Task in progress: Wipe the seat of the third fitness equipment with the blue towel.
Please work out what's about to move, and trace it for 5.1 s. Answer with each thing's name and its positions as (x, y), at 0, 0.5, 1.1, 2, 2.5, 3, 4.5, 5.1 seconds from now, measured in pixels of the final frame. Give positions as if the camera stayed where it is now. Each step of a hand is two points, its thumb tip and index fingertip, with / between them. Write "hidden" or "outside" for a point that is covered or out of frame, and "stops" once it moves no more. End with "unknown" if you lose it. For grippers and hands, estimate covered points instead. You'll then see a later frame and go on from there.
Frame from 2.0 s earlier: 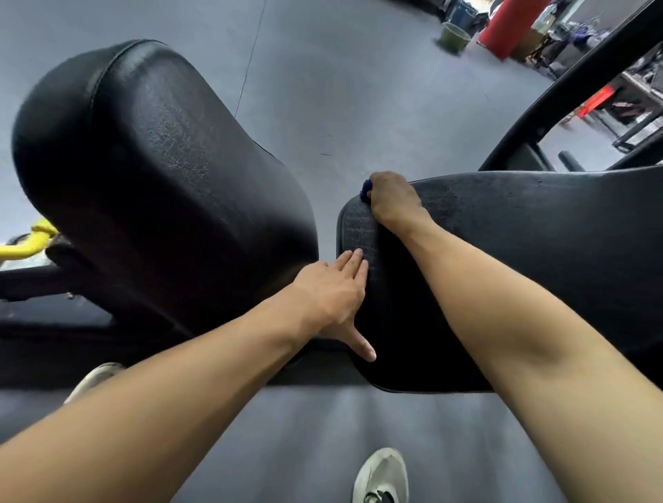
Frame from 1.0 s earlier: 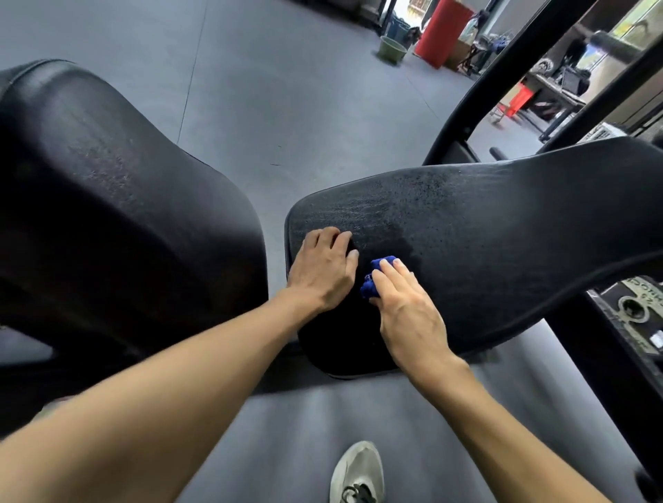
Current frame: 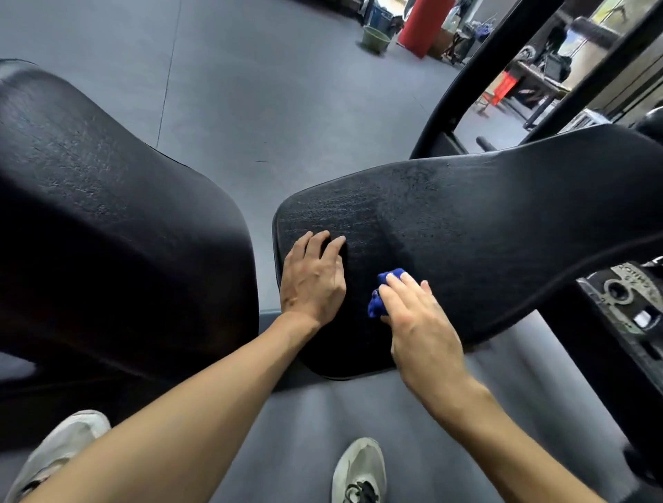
blue towel: (385, 291) (345, 181) (379, 305) (308, 196) (295, 298) (376, 341) (480, 291) (504, 278)
left hand: (334, 259)/(336, 240) (332, 257)/(337, 240) (322, 272)/(327, 252) (292, 294)/(281, 266) (279, 333)/(273, 287) (335, 351)/(322, 316) (391, 284)/(412, 257) (383, 286)/(410, 259)
right hand: (393, 312)/(388, 294) (353, 185)/(345, 188) (384, 335)/(380, 308) (309, 198)/(309, 194) (306, 325)/(286, 300) (399, 380)/(374, 362) (469, 306)/(478, 280) (482, 299)/(499, 271)

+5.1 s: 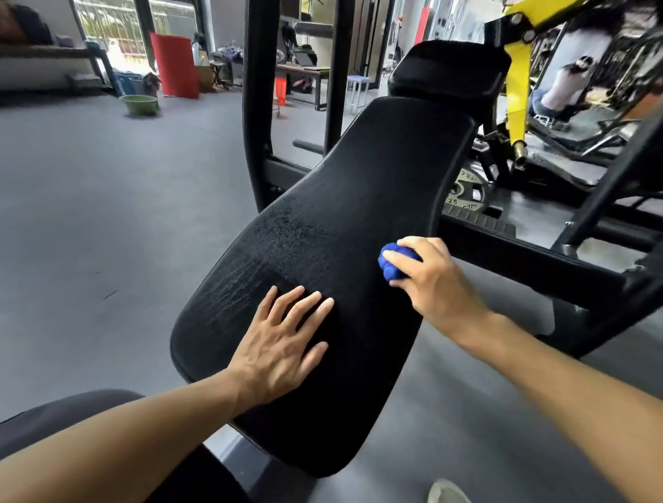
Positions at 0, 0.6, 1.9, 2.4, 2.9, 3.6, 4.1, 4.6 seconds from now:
blue towel: (398, 262) (348, 279) (331, 285) (356, 282) (366, 271) (381, 263) (400, 255) (404, 255)
left hand: (322, 342)/(325, 300) (322, 343)/(316, 298) (307, 340)/(310, 300) (311, 343)/(330, 310) (316, 346)/(331, 310) stops
right hand: (397, 288)/(392, 260) (358, 289)/(347, 276) (340, 296)/(327, 281) (363, 294)/(350, 278) (372, 291)/(360, 267) (383, 279)/(375, 259) (401, 272)/(395, 250) (407, 273)/(403, 248)

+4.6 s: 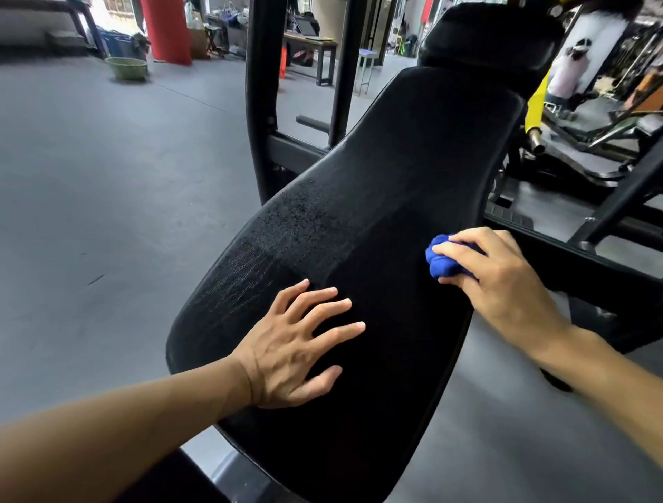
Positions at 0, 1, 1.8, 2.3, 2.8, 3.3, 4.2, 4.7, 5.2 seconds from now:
blue towel: (446, 256) (327, 254) (325, 207) (308, 205) (283, 203) (243, 214) (295, 255) (301, 232) (313, 198)
left hand: (338, 363)/(358, 320) (287, 311)/(284, 266) (285, 307)/(268, 266) (282, 304)/(267, 268) (281, 303)/(267, 270) (279, 301)/(267, 270) (275, 301)/(264, 270) (275, 300)/(263, 269) (307, 264)/(297, 232)
right hand: (448, 277)/(446, 249) (335, 270)/(323, 248) (326, 227)/(319, 213) (311, 226)/(305, 211) (284, 220)/(276, 201) (246, 222)/(234, 216) (304, 272)/(291, 252) (315, 244)/(301, 228) (327, 219)/(311, 200)

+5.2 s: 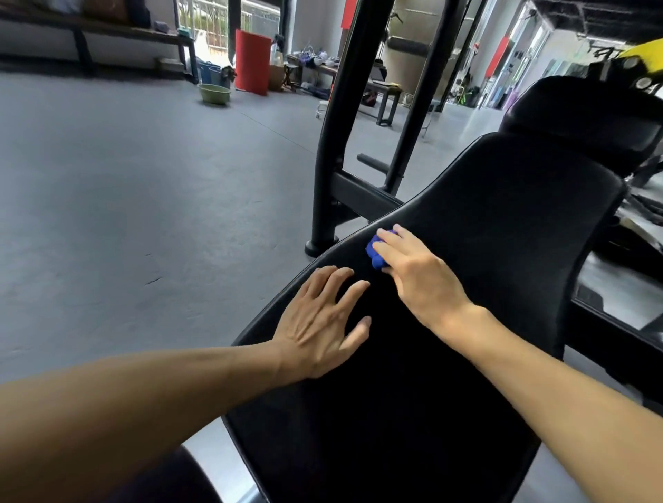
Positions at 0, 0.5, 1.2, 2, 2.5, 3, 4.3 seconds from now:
blue towel: (380, 249) (387, 239) (452, 325) (467, 409) (576, 335) (547, 286) (484, 270)
left hand: (367, 317)/(360, 281) (366, 315)/(361, 282) (369, 331)/(358, 292) (356, 435)/(363, 378) (484, 373)/(481, 330) (491, 304)/(492, 277) (447, 291)/(452, 261)
right hand: (391, 272)/(378, 251) (405, 258)/(389, 246) (466, 353)/(450, 336) (479, 446)/(463, 413) (610, 365)/(587, 333) (564, 310)/(551, 280) (492, 288)/(477, 268)

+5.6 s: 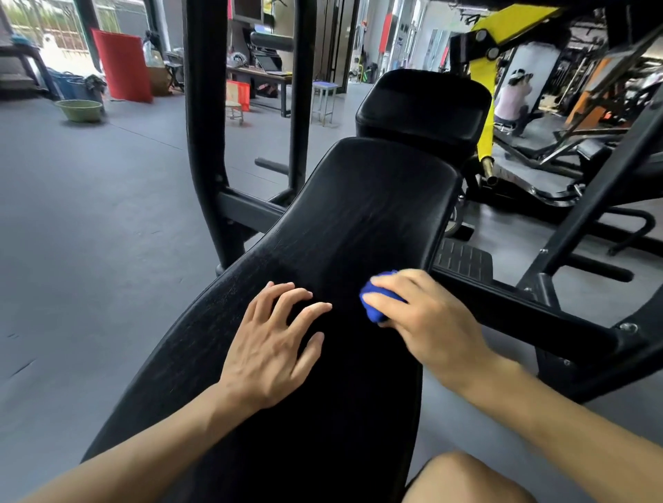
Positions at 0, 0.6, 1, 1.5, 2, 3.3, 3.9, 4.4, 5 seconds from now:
blue towel: (380, 297) (354, 241) (384, 243) (386, 230) (332, 292) (278, 219) (325, 221) (293, 187) (300, 210)
left hand: (318, 332)/(323, 303) (317, 332)/(320, 303) (316, 331)/(321, 303) (315, 332)/(321, 304) (271, 302)/(271, 272) (271, 264)/(267, 242) (282, 270)/(291, 245) (256, 283)/(257, 261) (246, 300)/(254, 275)
right hand: (387, 317)/(373, 296) (355, 265)/(350, 244) (386, 262)/(381, 243) (389, 245)/(384, 233) (339, 307)/(325, 287) (286, 231)/(269, 216) (335, 236)/(316, 219) (295, 188)/(289, 186) (308, 226)/(299, 215)

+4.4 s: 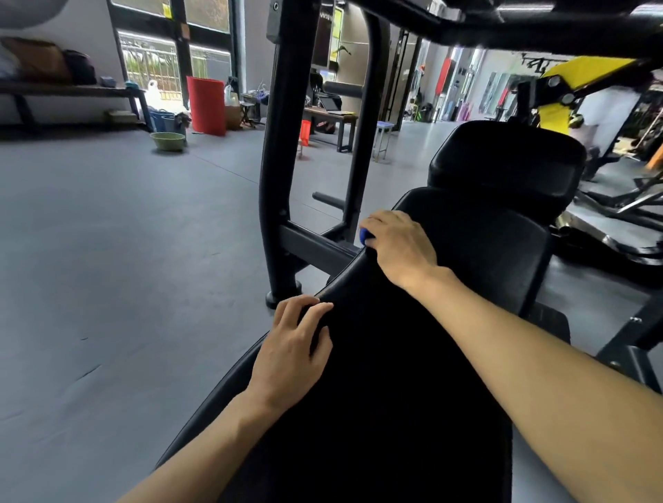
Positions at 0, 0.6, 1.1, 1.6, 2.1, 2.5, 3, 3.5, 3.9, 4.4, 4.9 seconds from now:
blue towel: (367, 234) (372, 259) (384, 285) (404, 285) (464, 335) (525, 307) (490, 208) (490, 214) (507, 253) (514, 299) (467, 281)
left hand: (322, 331)/(325, 308) (312, 350)/(321, 324) (327, 363)/(338, 333) (328, 364)/(333, 344) (389, 353)/(395, 327) (433, 301)/(436, 278) (444, 286)/(443, 271) (438, 285)/(446, 271) (444, 287)/(455, 274) (446, 285)/(455, 274) (427, 293)/(428, 275)
right hand: (368, 236)/(362, 233) (379, 276)/(370, 264) (391, 306)/(383, 295) (407, 314)/(401, 295) (471, 366)/(455, 337) (531, 336)/(513, 307) (490, 221)/(483, 204) (493, 228)/(482, 211) (515, 269)/(502, 249) (512, 328)/(508, 295) (478, 299)/(460, 278)

